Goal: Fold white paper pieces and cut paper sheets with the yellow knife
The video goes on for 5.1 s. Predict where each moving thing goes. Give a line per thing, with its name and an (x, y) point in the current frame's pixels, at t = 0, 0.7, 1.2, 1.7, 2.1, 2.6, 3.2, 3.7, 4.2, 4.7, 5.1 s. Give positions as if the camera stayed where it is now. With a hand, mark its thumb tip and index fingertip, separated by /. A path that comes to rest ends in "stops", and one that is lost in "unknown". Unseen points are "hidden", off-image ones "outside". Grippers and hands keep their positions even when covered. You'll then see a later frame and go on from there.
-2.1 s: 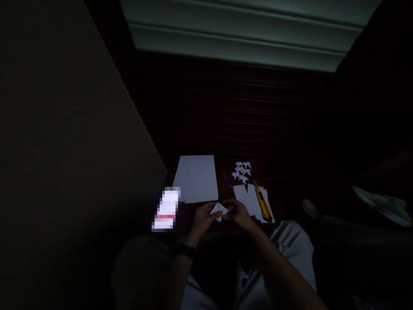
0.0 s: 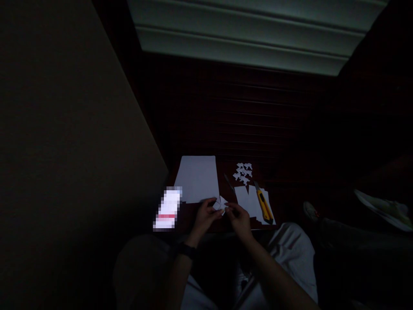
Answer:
small folded white paper: (221, 205) (222, 207) (222, 206) (223, 209) (225, 210) (224, 209) (225, 210) (228, 208) (227, 209) (228, 211) (228, 213)
left hand: (221, 210)/(217, 200) (224, 215)/(220, 200) (223, 212)/(222, 211) (224, 212)/(224, 215) (225, 213)/(225, 211) (221, 209)/(222, 201) (220, 208)/(223, 204) (222, 208)/(223, 208) (222, 209)/(222, 217) stops
right hand: (229, 209)/(227, 205) (230, 211)/(228, 209) (230, 211)/(229, 208) (229, 215)/(229, 212) (230, 219)/(229, 212) (229, 220)/(226, 213) (231, 218)/(227, 211) (231, 214)/(226, 211) (229, 216)/(226, 212) (233, 213)/(229, 202) (230, 221)/(227, 216)

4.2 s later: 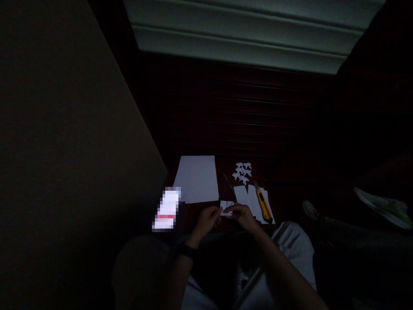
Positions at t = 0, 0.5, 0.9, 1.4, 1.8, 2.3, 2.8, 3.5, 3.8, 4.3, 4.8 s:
small folded white paper: (226, 208) (227, 211) (228, 213) (229, 219) (229, 216) (228, 216) (229, 215) stops
right hand: (228, 215)/(225, 212) (232, 213)/(229, 202) (229, 221)/(226, 216) (230, 224)/(226, 220) (229, 220)/(226, 218) (226, 219)/(226, 218) (227, 213)/(226, 211) stops

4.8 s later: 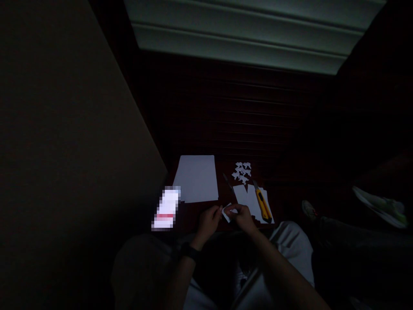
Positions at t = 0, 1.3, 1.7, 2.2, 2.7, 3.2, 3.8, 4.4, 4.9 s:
left hand: (222, 209)/(222, 217) (222, 211)/(220, 219) (224, 213)/(222, 220) (223, 212)/(223, 219) (219, 208)/(219, 216) (221, 210)/(220, 218) (220, 209)/(220, 216) (220, 209)/(220, 208) (217, 207)/(218, 213)
right hand: (228, 211)/(226, 211) (227, 213)/(231, 202) (225, 223)/(223, 206) (225, 217)/(223, 207) (226, 210)/(226, 203) (224, 213)/(224, 206) (225, 208)/(226, 213) (222, 216)/(222, 211) (223, 211)/(222, 210)

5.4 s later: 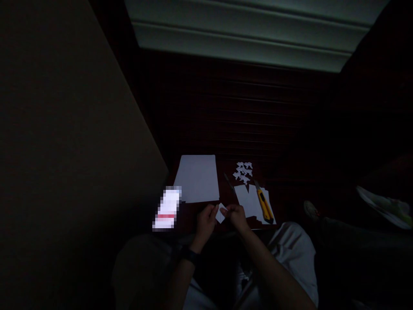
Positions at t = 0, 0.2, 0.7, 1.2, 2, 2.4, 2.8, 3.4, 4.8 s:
small folded white paper: (220, 213) (220, 213) (219, 208) (222, 214) (213, 202) (220, 204) (224, 203) (223, 205) (222, 206)
left hand: (217, 209)/(218, 215) (218, 209)/(218, 214) (216, 207)/(217, 209) (224, 215)/(221, 204) (209, 203)/(207, 196) (216, 204)/(214, 198) (222, 206)/(220, 200) (222, 206)/(217, 201) (221, 209)/(214, 200)
right hand: (223, 209)/(225, 214) (224, 208)/(224, 214) (225, 208)/(227, 204) (229, 209)/(226, 205) (226, 211)/(224, 204) (228, 210)/(226, 203) (231, 207)/(229, 204) (230, 210)/(231, 205) (231, 211)/(229, 207)

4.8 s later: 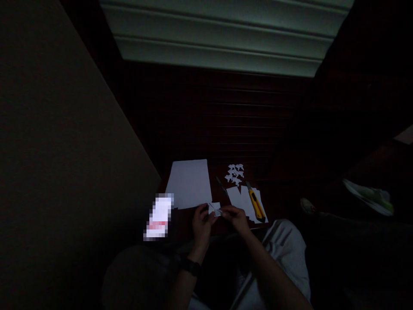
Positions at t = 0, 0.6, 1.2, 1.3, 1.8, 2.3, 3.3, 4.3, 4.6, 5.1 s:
left hand: (214, 213)/(207, 204) (218, 213)/(216, 212) (217, 214)/(216, 213) (215, 213)/(214, 211) (213, 213)/(210, 207) (214, 214)/(212, 209) stops

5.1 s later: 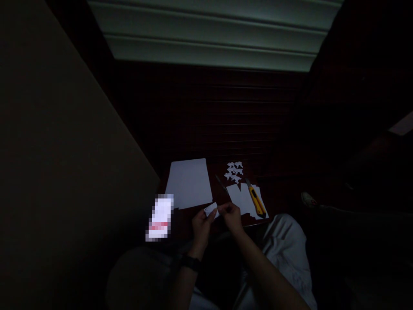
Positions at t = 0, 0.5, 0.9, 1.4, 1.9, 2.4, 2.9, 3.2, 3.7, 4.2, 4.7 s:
small folded white paper: (212, 209) (212, 210) (211, 210) (211, 211) (213, 216) (213, 216) (213, 216) (213, 218) (213, 220) (214, 217) (215, 215)
left hand: (215, 212)/(214, 208) (215, 213)/(213, 208) (215, 212)/(213, 208) (218, 215)/(214, 206) (216, 216)/(213, 210) (215, 215)/(211, 208) (216, 217)/(213, 210) (217, 218)/(214, 212) (217, 220)/(215, 212) (217, 219)/(212, 212) (215, 216)/(212, 213)
right hand: (221, 208)/(221, 209) (221, 207)/(220, 210) (220, 207)/(221, 209) (220, 209)/(221, 211) (219, 211)/(220, 212) (221, 208)/(221, 210) (218, 213)/(220, 207) (219, 212)/(223, 207) (217, 216)/(216, 208) (218, 213)/(218, 207) (220, 212)/(217, 206)

